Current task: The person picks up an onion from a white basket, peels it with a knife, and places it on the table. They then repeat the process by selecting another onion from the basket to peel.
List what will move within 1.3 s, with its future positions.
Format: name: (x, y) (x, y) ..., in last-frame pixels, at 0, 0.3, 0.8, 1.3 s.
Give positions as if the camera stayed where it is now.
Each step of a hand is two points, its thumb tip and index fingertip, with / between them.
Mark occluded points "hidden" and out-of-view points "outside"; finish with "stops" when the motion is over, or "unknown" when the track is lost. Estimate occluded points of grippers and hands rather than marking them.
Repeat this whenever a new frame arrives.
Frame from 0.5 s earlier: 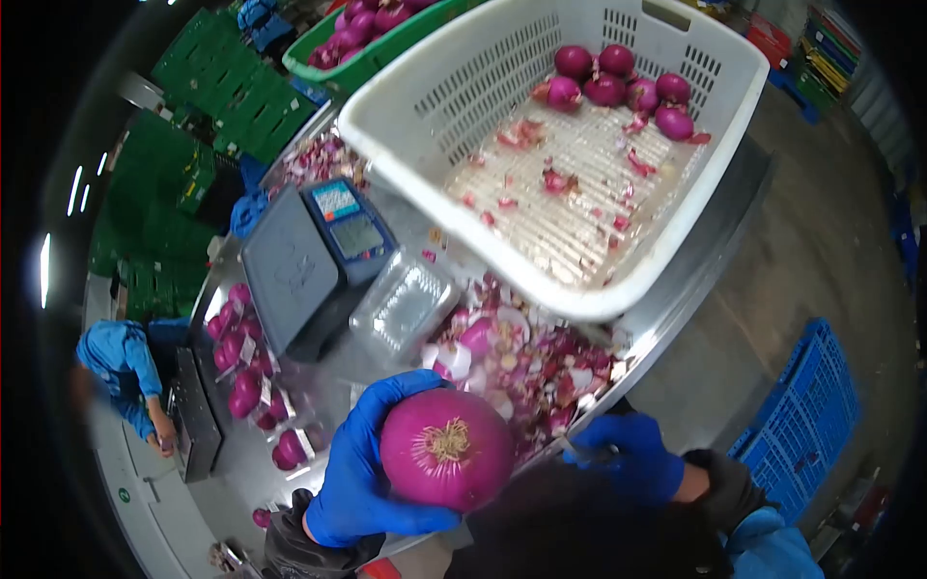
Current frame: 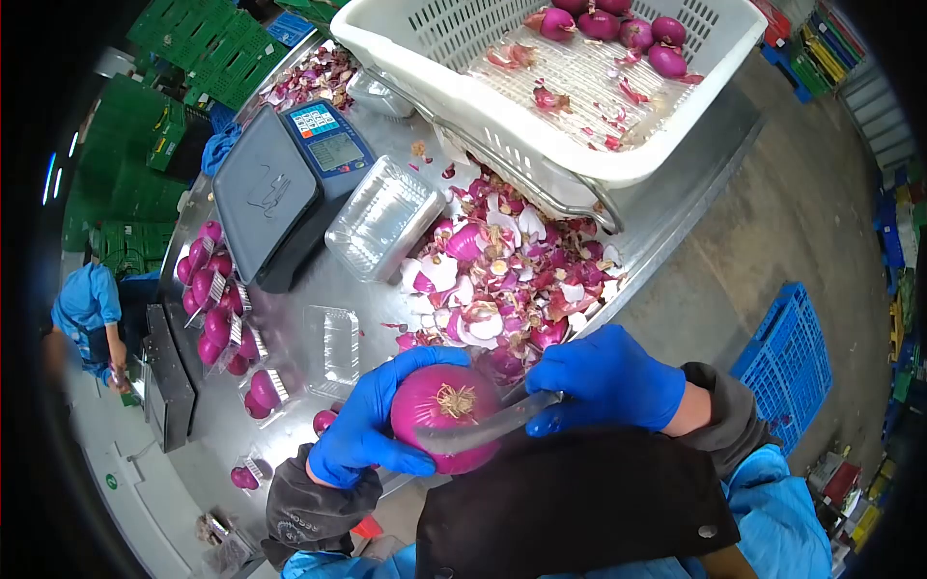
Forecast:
large red onion: (446, 417) (473, 424) (422, 364) (452, 378)
steel knife: (500, 421) (495, 435) (518, 310) (494, 396)
left hand: (438, 477)/(460, 356) (464, 484)/(493, 370) (373, 387)/(428, 321) (385, 363)/(460, 347)
right hand: (532, 425)/(544, 391) (530, 435)/(549, 398) (541, 334)/(555, 325) (522, 406)/(537, 369)

